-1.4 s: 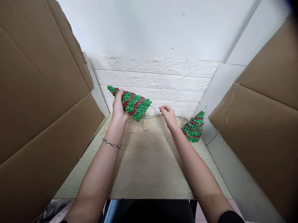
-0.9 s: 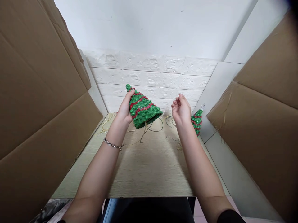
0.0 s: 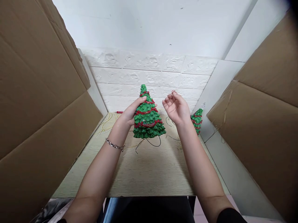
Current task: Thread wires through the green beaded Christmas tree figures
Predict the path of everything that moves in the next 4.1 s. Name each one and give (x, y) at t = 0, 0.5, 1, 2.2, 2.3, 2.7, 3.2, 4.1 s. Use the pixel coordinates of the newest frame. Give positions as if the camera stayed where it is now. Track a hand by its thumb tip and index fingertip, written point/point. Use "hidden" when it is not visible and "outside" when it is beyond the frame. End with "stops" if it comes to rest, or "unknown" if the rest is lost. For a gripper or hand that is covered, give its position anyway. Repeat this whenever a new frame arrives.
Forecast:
thin pale yellow wire: (171, 95) (171, 122) (166, 126) (167, 126) (166, 125) (174, 121) (175, 107) (178, 94)
left hand: (146, 96)/(151, 101) (141, 91)/(147, 98) (142, 93)/(149, 99) (142, 94)/(151, 98) (141, 93)/(150, 98) (141, 93)/(150, 98) (145, 95)/(154, 100) (147, 98)/(153, 103)
right hand: (171, 93)/(172, 95) (157, 107)/(161, 118) (150, 115)/(145, 112) (150, 114)/(146, 114) (150, 115)/(145, 115) (154, 111)/(153, 113) (157, 100)/(155, 99) (179, 89)/(173, 92)

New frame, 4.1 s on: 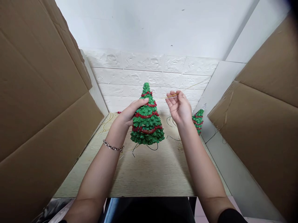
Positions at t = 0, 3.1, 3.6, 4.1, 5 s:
green beaded Christmas tree with red garland: (147, 118) (137, 108) (133, 108) (131, 108) (131, 110)
thin pale yellow wire: (179, 95) hidden (171, 133) (153, 119) (142, 125)
left hand: (149, 99)/(154, 104) (138, 92)/(137, 96) (131, 90)/(133, 94) (127, 89)/(133, 92) (130, 92)/(130, 96)

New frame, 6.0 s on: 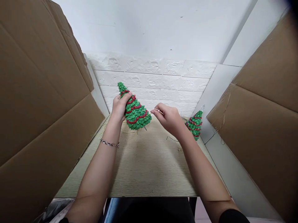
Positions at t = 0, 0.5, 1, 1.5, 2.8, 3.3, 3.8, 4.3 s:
thin pale yellow wire: (157, 111) (152, 114) (151, 117) (153, 112) (156, 114) stops
right hand: (151, 111)/(154, 115) (150, 114)/(153, 117) (144, 127)/(146, 112) (151, 110)/(149, 113) (151, 111)/(150, 115) stops

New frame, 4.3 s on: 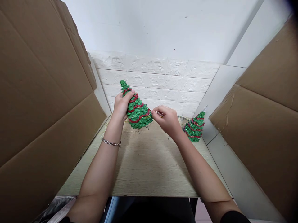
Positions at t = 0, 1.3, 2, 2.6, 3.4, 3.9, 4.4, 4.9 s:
green beaded Christmas tree with red garland: (136, 110) (136, 109) (137, 110) (140, 109) (139, 108) (142, 110) (142, 109) (133, 104)
thin pale yellow wire: (159, 114) (155, 119) (155, 119) (156, 117) (168, 141) (155, 115) (152, 113) (157, 113)
left hand: (135, 91)/(134, 95) (136, 91)/(133, 94) (136, 91)/(135, 95) (141, 92)/(139, 95) (139, 90)/(136, 93) (145, 93)/(141, 95) (143, 91)/(139, 94) (126, 85)/(125, 91)
right hand: (152, 111)/(151, 116) (150, 118)/(150, 120) (150, 117)/(149, 119) (156, 116)/(152, 120) (155, 117)/(154, 123) (158, 121)/(153, 124) (156, 117)/(150, 118) (156, 114)/(155, 116)

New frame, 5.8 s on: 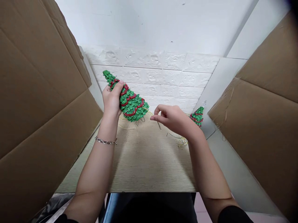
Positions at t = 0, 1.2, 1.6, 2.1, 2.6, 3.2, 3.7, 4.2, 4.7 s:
green beaded Christmas tree with red garland: (130, 101) (137, 104) (138, 105) (138, 105) (137, 105) (137, 104) (137, 105) stops
thin pale yellow wire: (153, 115) (153, 115) (154, 115) (151, 112) (153, 119) (152, 113) (149, 126) (151, 129) (151, 131)
left hand: (123, 80)/(122, 86) (134, 85)/(131, 89) (135, 85)/(132, 90) (136, 85)/(133, 90) (133, 84)/(131, 89) (134, 85)/(131, 90) (136, 86)/(132, 90) stops
right hand: (151, 117)/(156, 119) (156, 114)/(160, 120) (155, 116)/(158, 122) (151, 113)/(153, 115) (153, 124)/(158, 125) (155, 113)/(164, 120) (147, 117)/(155, 122) (146, 113)/(158, 118) (149, 112)/(159, 119)

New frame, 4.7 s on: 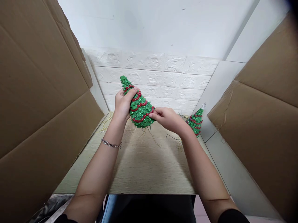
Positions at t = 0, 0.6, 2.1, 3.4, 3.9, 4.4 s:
green beaded Christmas tree with red garland: (139, 107) (141, 107) (140, 107) (115, 104) (134, 118) (140, 122)
thin pale yellow wire: (151, 132) (153, 133) (152, 132) (133, 128) (139, 146) (145, 153)
thin pale yellow wire: hidden hidden hidden hidden (159, 97) (172, 95)
left hand: (138, 87)/(136, 92) (139, 87)/(136, 92) (132, 85)/(135, 91) (102, 80)/(106, 82) (135, 95)/(143, 97) (145, 100)/(149, 103)
right hand: (150, 114)/(160, 120) (151, 108)/(161, 117) (150, 109)/(152, 109) unknown

